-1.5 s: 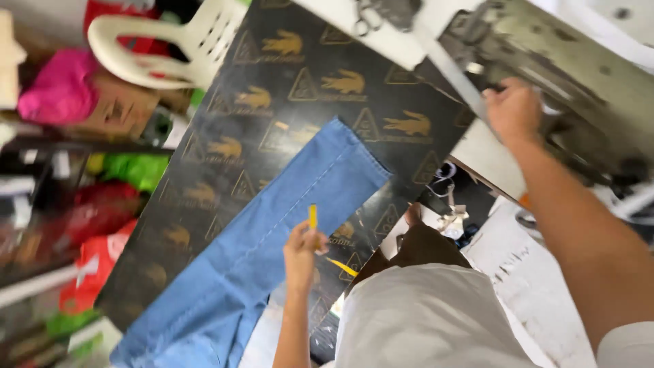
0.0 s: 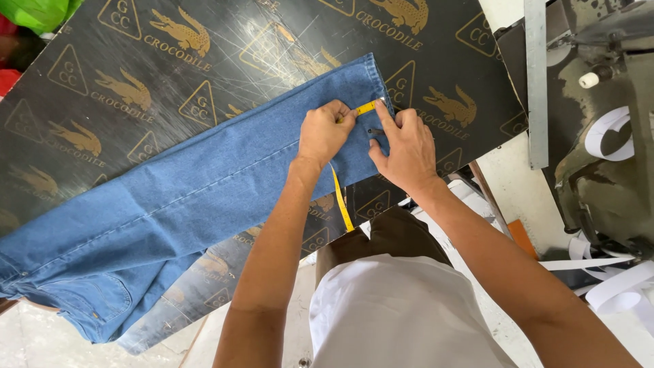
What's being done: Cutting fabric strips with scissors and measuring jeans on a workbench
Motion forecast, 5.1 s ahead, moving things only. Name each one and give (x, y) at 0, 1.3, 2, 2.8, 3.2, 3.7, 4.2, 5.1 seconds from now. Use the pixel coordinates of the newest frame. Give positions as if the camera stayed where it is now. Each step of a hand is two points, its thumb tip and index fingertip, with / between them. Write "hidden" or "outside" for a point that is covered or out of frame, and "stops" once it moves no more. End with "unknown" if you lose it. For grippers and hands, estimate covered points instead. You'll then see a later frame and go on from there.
black pen: (376, 132) (378, 131) (404, 124) (388, 135) (425, 125) (418, 137) (398, 132) (391, 127)
left hand: (354, 115)/(349, 121) (357, 111)/(348, 120) (360, 110)/(349, 119) (359, 108)/(348, 119) (363, 108)/(348, 119) (363, 109)/(346, 120) (363, 108)/(347, 118) (371, 101)/(348, 108)
right hand: (374, 142)/(377, 103) (375, 142)/(378, 100) (390, 110)/(385, 102) (378, 121)/(374, 110) (416, 111)/(408, 95) (399, 119)/(387, 108) (384, 115)/(375, 112) (380, 110)/(372, 115)

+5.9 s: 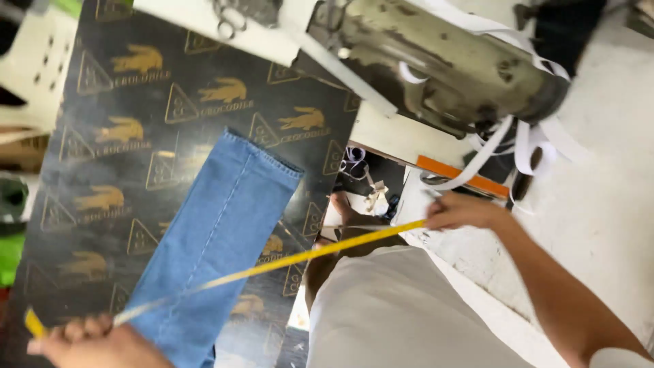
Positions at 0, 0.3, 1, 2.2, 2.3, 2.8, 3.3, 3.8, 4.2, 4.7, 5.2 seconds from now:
blue denim jeans: (184, 296) (184, 296) (184, 296) (176, 364) (193, 358) (173, 346) (177, 325) (177, 323) (172, 323) (167, 347) (159, 365)
yellow measuring tape: (281, 263) (423, 165) (459, 148) stops
black pen: (437, 204) (440, 185) (445, 144) hidden hidden (399, 84) stops
left hand: (41, 340)/(74, 337) (310, 276)/(316, 263) (285, 268)/(283, 258) outside outside (249, 227)/(241, 220) (204, 176)/(186, 171) (205, 171)/(194, 168) (206, 175)/(191, 173) (170, 245)/(179, 253) (175, 277)/(180, 281)
right hand: (424, 223)/(431, 228) (466, 149)/(466, 160) (451, 146)/(452, 134) (224, 168)/(241, 166) (221, 176)/(240, 171) (268, 200)/(266, 181) (272, 198)/(272, 182) (274, 187)/(278, 183) (235, 184)/(232, 170) (225, 173)/(230, 166) (230, 172)/(235, 165)

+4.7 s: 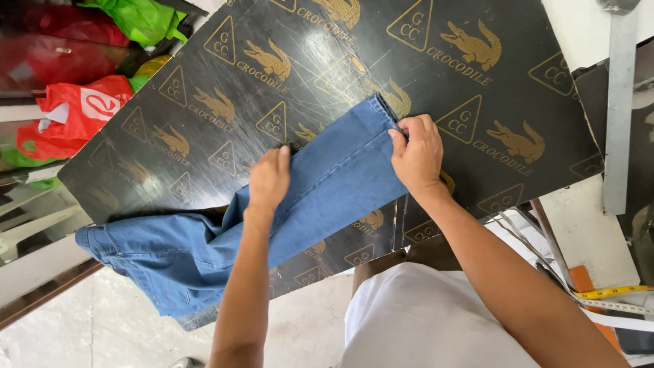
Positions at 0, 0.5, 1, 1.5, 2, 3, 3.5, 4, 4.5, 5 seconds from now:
blue denim jeans: (235, 230) (218, 234) (223, 233) (221, 238) (221, 235) (249, 227) (252, 223) (267, 225) (241, 236) (241, 236)
black-handled scissors: outside outside outside outside outside outside outside outside outside (485, 173)
left hand: (289, 149)/(288, 157) (269, 171)/(270, 175) (257, 201)/(260, 210) (274, 207)/(269, 217) (250, 174)/(246, 170) (378, 129)/(365, 106) (382, 97)/(373, 98) (391, 121)/(391, 100) (417, 162)/(387, 115) (420, 167)/(388, 115)
right hand: (389, 129)/(401, 128) (392, 129)/(403, 128) (397, 128)/(391, 109) (397, 128)/(398, 106) (397, 127)/(399, 105) (435, 176)/(440, 173) (429, 176)/(427, 184) (480, 115)/(479, 119) outside (477, 191)/(485, 189)

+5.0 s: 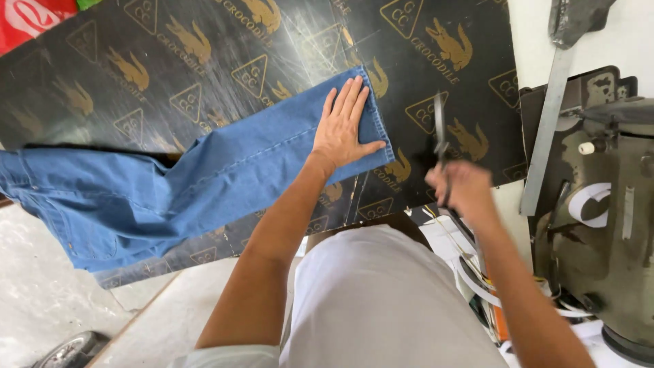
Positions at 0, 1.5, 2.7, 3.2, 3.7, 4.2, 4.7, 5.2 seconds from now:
black-handled scissors: (441, 153) (390, 190) (384, 173) (376, 160) (371, 150) (374, 138) (368, 129) (363, 117)
left hand: (386, 143)/(366, 86) (351, 94)/(363, 90) (354, 106)/(361, 91) (341, 100)/(349, 82) (341, 100)/(349, 80) (349, 100)/(351, 79) stops
right hand: (431, 172)/(437, 172) (381, 212)/(389, 201) (378, 200)/(388, 198) (372, 186)/(383, 186) (368, 175)/(380, 178) (369, 167)/(389, 173) (366, 155)/(385, 161) (359, 144)/(383, 150)

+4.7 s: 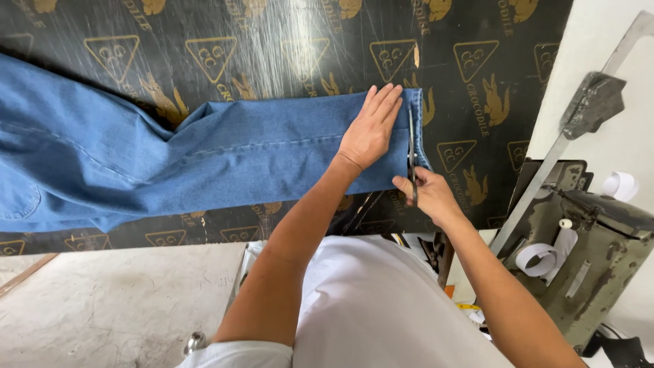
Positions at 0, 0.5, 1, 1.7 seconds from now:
black-handled scissors: (412, 155) (413, 143) (414, 132) (456, 154)
right hand: (393, 177)/(405, 186) (392, 165)/(408, 176) (391, 153)/(406, 163) (431, 176)/(435, 188)

